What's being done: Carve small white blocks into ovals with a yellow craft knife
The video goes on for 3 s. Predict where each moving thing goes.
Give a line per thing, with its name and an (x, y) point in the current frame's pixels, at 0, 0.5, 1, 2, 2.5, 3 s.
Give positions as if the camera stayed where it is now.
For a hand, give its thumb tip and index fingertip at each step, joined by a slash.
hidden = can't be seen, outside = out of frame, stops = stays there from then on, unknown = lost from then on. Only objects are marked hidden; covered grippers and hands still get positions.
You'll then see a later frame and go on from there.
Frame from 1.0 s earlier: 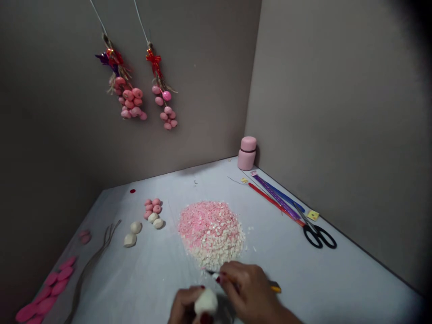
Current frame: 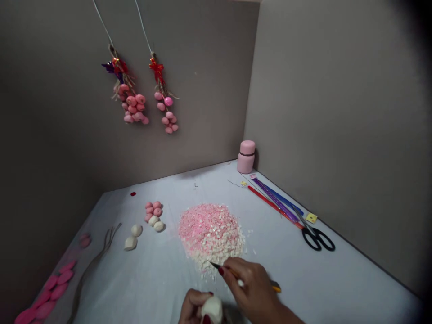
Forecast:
small white carved block: hidden (195, 282) (182, 271) (192, 282) stops
yellow craft knife: (243, 279) (241, 269) (237, 279) (239, 270) stops
right hand: (222, 268)/(225, 287) (223, 260)/(223, 265) (219, 308)/(220, 288) (223, 263)/(221, 268) (222, 265)/(222, 272) (223, 267)/(222, 273)

